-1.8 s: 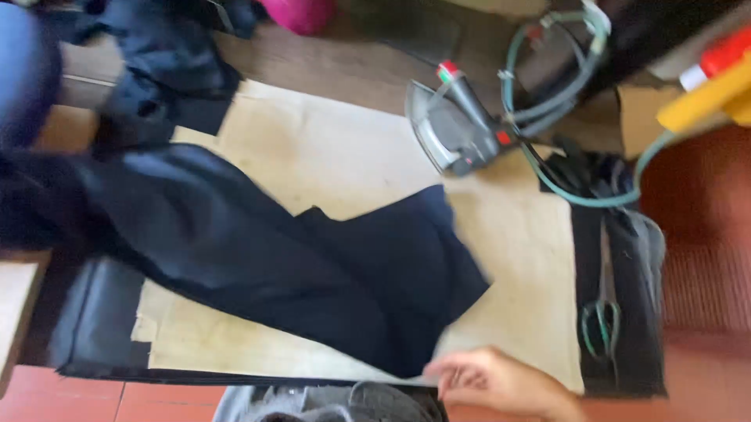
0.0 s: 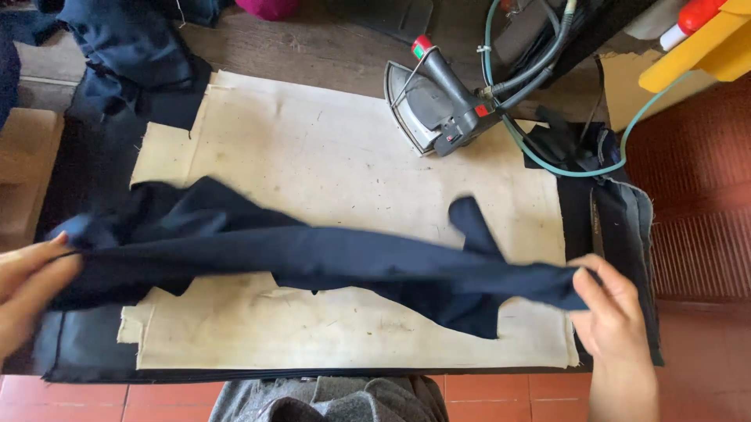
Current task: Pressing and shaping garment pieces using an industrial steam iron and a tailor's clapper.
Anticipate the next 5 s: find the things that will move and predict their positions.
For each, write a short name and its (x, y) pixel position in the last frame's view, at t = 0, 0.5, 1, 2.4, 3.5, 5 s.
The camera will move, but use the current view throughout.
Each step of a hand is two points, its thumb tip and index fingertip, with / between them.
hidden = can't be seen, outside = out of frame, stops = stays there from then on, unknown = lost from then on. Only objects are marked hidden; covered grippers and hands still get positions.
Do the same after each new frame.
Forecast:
navy trouser panel with pocket: (323, 254) (315, 228) (310, 181) (306, 203) (296, 201) (275, 179)
right hand: (583, 275)/(570, 274) (658, 200)/(665, 199) (505, 308)/(490, 300) (503, 296)/(506, 295) (490, 249)/(494, 250) (486, 188)/(487, 169)

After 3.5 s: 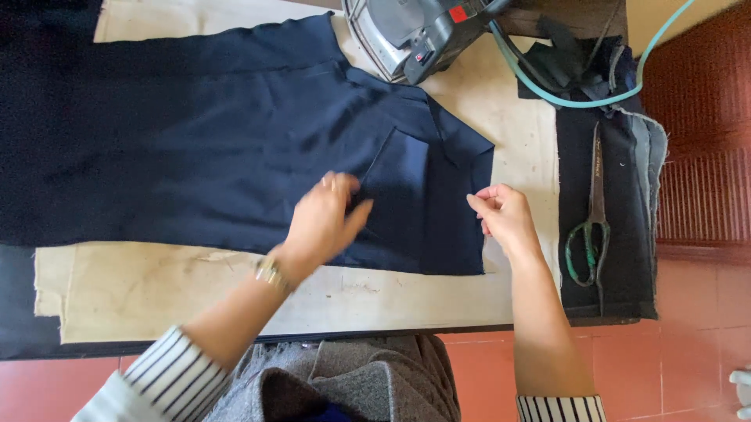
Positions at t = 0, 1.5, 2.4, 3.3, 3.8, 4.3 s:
navy trouser panel with pocket: (235, 147) (211, 121) (199, 137) (248, 146) (243, 148) (195, 150)
left hand: (369, 211)/(354, 196) (329, 106)/(336, 89) (353, 92)/(346, 84) (268, 267)/(268, 262) (240, 269)/(243, 259) (167, 262)/(179, 241)
right hand: (471, 198)/(476, 199) (468, 123)/(470, 99) (473, 114)/(477, 111) (467, 262)/(472, 284) (460, 270)/(459, 255) (431, 265)/(425, 245)

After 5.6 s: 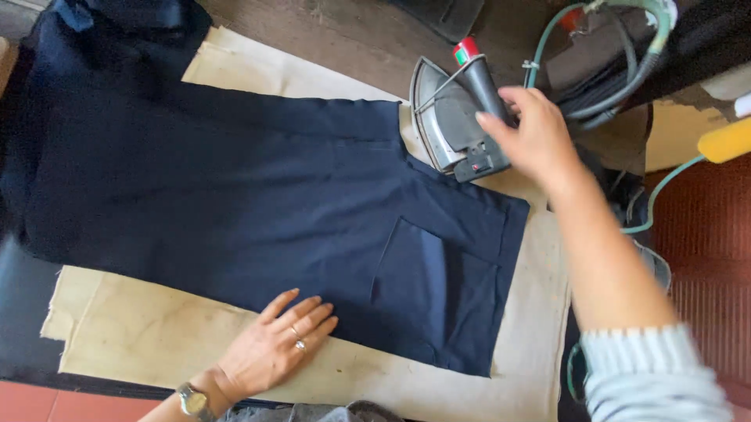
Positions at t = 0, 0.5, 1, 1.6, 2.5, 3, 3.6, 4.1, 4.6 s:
navy trouser panel with pocket: (246, 205) (246, 205) (246, 205) (246, 205) (253, 193) (259, 182) (236, 182) (232, 187) (231, 193)
industrial steam iron: (460, 120) (478, 146) (466, 378) (444, 388) (358, 363) (180, 318) (233, 330) (468, 399) (511, 399)
left hand: (318, 342)/(335, 319) (249, 329)/(267, 305) (315, 360)/(337, 341) (269, 348)/(289, 324) (43, 248)/(65, 249) (11, 246)/(36, 254) (11, 246)/(50, 241) (17, 252)/(42, 244) (22, 261)/(40, 249)
right hand: (483, 118)/(504, 94) (480, 95)/(487, 139) (467, 405)/(493, 398) (436, 411)/outside (325, 381)/(365, 397) (84, 335)/(166, 343) (169, 354)/(251, 352) outside (515, 390)/(532, 395)

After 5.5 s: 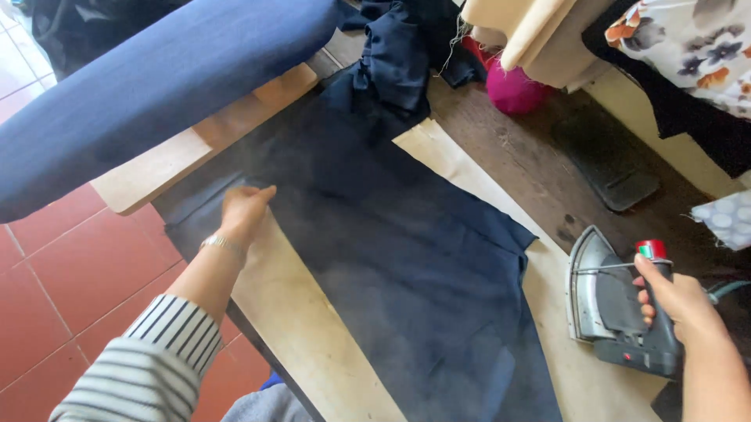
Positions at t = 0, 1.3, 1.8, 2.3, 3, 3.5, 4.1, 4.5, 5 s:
navy trouser panel with pocket: (393, 252) (400, 335) (320, 269) (344, 334) (325, 306) (345, 324) stops
industrial steam iron: (620, 307) (629, 302) (629, 302) (629, 302) (629, 302) (628, 309) (561, 407) outside (458, 368)
left hand: (272, 188)/(266, 201) (322, 243)/(345, 234) unknown
right hand: (635, 258)/(640, 289) outside outside outside outside (647, 272)/(640, 288) (575, 391)/outside outside (445, 364)/(472, 389)

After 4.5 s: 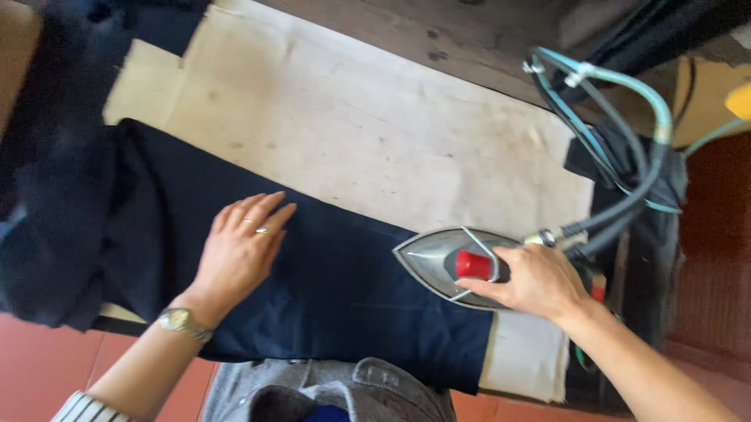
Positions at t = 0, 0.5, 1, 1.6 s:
industrial steam iron: (472, 267) (382, 248) (239, 201) (461, 260)
left hand: (280, 233)/(291, 209) (211, 190)/(212, 158) (118, 168)/(127, 137) (164, 187)/(177, 159)
right hand: (466, 285)/(504, 280) (360, 254)/(399, 259) (180, 185)/(238, 189) (446, 274)/(476, 270)

